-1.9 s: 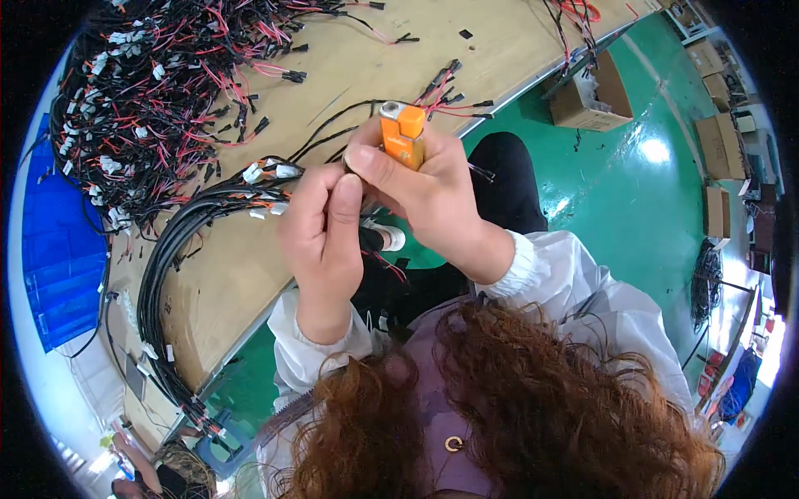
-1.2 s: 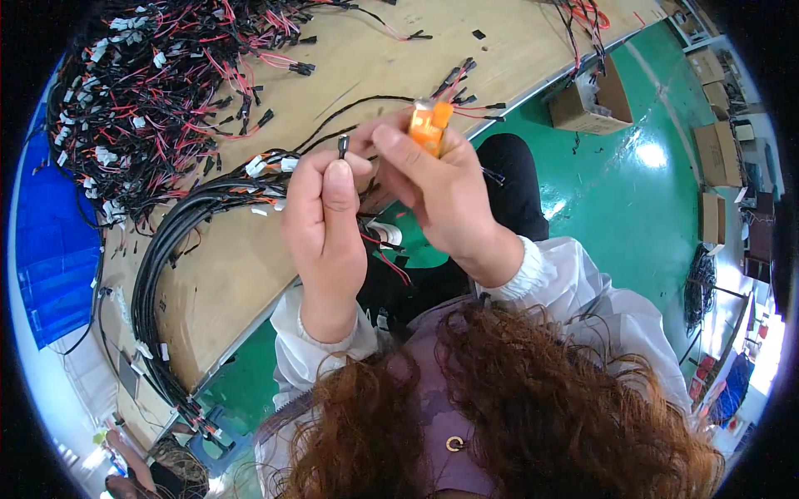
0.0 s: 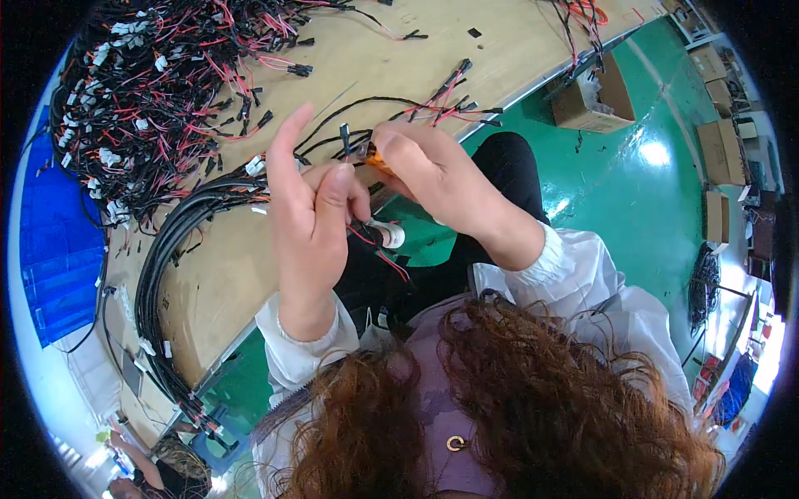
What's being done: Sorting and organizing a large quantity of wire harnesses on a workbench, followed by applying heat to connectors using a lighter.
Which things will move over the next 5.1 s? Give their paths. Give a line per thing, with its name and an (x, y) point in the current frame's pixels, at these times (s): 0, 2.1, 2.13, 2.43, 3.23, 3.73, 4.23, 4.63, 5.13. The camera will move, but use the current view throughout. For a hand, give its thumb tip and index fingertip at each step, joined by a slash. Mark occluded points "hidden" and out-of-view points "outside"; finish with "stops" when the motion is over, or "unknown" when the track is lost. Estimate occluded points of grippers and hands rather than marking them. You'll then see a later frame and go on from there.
orange lighter: (378, 160) (407, 130) (407, 130) (394, 144) (393, 131) (384, 142) (402, 152) (405, 165) (409, 154)
left hand: (341, 161)/(311, 118) (347, 164)/(306, 112) (347, 165)/(308, 112) (349, 166)/(343, 140) (324, 162)/(345, 189) (345, 193)/(345, 226) (347, 176)/(362, 207) (363, 174)/(366, 179) (380, 195)/(371, 200)
right hand: (383, 139)/(386, 168) (363, 160)/(370, 167) (364, 159)/(371, 165) (367, 161)/(374, 150) (361, 162)/(359, 153) (380, 129)/(387, 125) (387, 169)/(372, 142) (403, 174)/(392, 151) (404, 180)/(405, 165)

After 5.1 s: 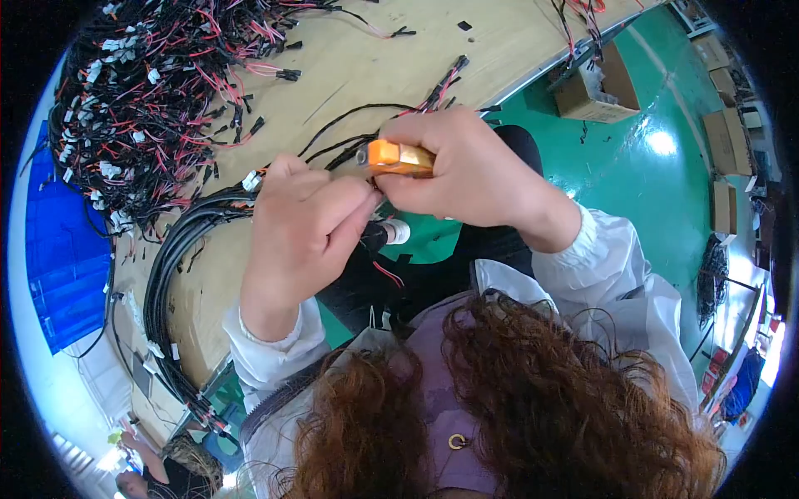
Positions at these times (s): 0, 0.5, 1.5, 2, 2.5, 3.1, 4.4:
orange lighter: (396, 157) (490, 66) (399, 120) (407, 131) (386, 119) (461, 99) (396, 134)
bundle of black wire harnesses with red leads: (222, 205) (219, 208) (228, 206) (228, 206) (226, 209) (211, 220) (224, 216)
left hand: (368, 200)/(360, 205) (349, 163)/(346, 157) (370, 158)/(365, 152) (365, 155)/(360, 149) (361, 162)/(363, 150) (324, 137)/(323, 133) (353, 159)/(357, 152)
right hand: (391, 184)/(392, 168) (469, 86)/(462, 73) (400, 138)/(414, 122) (404, 148)/(396, 134) (392, 141)/(390, 123) (439, 97)/(452, 143) (396, 149)/(396, 123)

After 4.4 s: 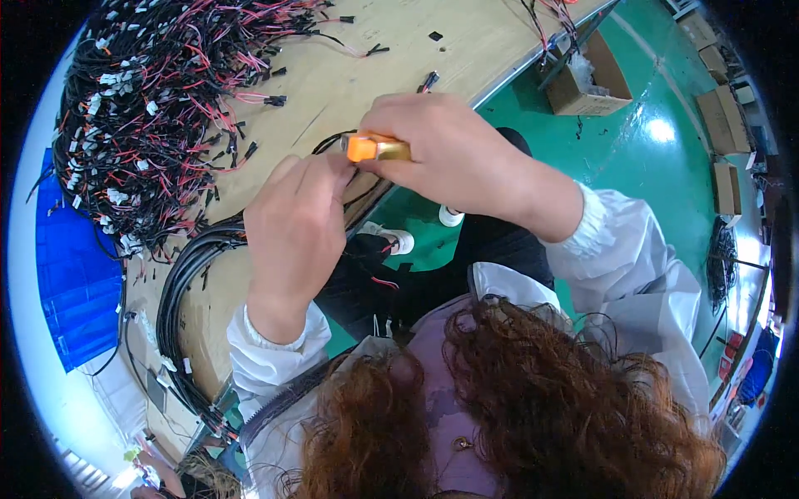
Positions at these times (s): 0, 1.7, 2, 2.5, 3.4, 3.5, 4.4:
orange lighter: (376, 148) (409, 88) (395, 71) (408, 84) (443, 71) (440, 70) (412, 91)
bundle of black wire harnesses with red leads: (225, 235) (212, 250) (213, 252) (223, 239) (231, 240) (231, 240) (212, 249)
left hand: (339, 175)/(342, 168) (284, 83)/(296, 84) (261, 95)/(281, 88) (299, 123)/(315, 124) (336, 127)/(338, 123) (333, 127)/(337, 124) (301, 142)/(308, 147)
right hand: (377, 163)/(375, 138) (394, 101)/(390, 73) (353, 100)/(346, 98) (391, 95)/(400, 80) (394, 88)/(386, 90) (391, 88)/(386, 91) (359, 108)/(352, 115)

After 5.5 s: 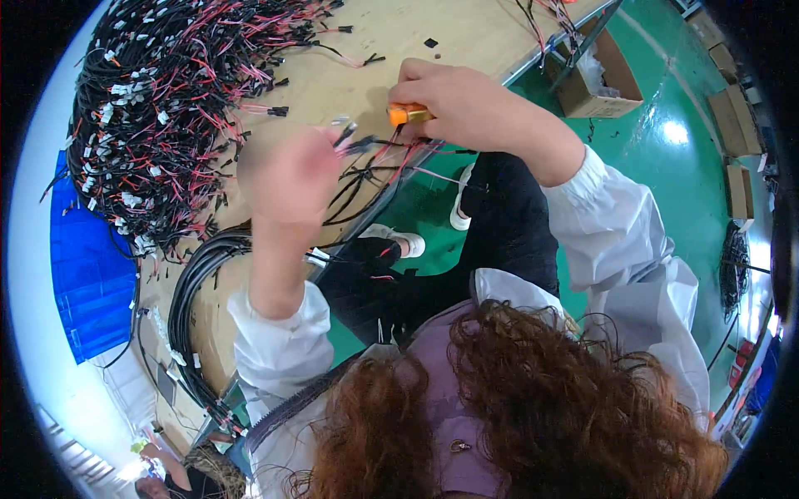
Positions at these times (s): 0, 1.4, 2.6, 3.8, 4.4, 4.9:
orange lighter: (408, 115) (359, 103) (383, 100) (360, 155) stops
bundle of black wire harnesses with red leads: (232, 243) (206, 255) (208, 255) (221, 248) stops
left hand: (336, 150)/(331, 134) (312, 164)/(299, 151) (255, 157)/(289, 161) (296, 152)/(313, 163) stops
right hand: (412, 127)/(401, 106) (296, 148)/(322, 153) (325, 132)/(323, 136) (355, 117)/(353, 156) (354, 115)/(353, 156) (361, 117)/(351, 150)

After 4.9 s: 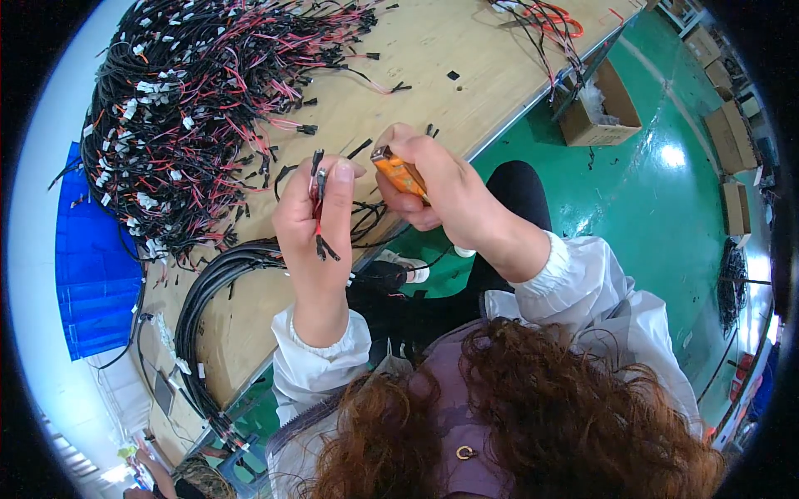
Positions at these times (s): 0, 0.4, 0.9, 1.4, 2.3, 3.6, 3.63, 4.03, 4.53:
orange lighter: (399, 173) (403, 176) hidden hidden (399, 172) (403, 145) (402, 145) (405, 146) (410, 146)
left hand: (338, 169)/(350, 178) (339, 168)/(352, 178) (340, 169)/(355, 182) (333, 173)/(356, 197) (339, 172)/(358, 188) (332, 178)/(355, 208) (333, 178)/(356, 207) (330, 179)/(358, 206) (315, 182)/(344, 209)

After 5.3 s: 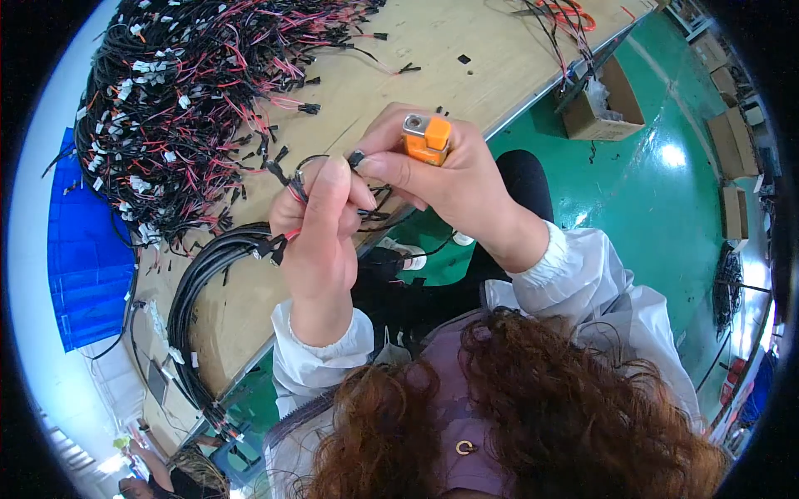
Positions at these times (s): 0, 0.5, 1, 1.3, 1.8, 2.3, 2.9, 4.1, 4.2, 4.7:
orange lighter: (426, 140) (434, 142) (427, 137) (427, 138) (422, 140) (426, 142) (428, 146) (448, 156) (446, 156) (444, 150)
left hand: (328, 166)/(353, 200) (340, 172)/(357, 211) (337, 175)/(358, 212) (329, 174)/(355, 209) (328, 179)/(355, 216) (327, 179)/(353, 217) (333, 186)/(349, 227) (344, 193)/(364, 202) (352, 195)/(366, 203) (352, 204)/(363, 216)
right hand: (367, 164)/(363, 158) (372, 176)/(372, 164) (372, 176)/(372, 164) (369, 172)/(365, 162) (366, 178)/(367, 166) (367, 180)/(366, 173) (368, 189)/(366, 178) (389, 184)/(377, 167) (388, 188)/(382, 174) (390, 186)/(385, 187)

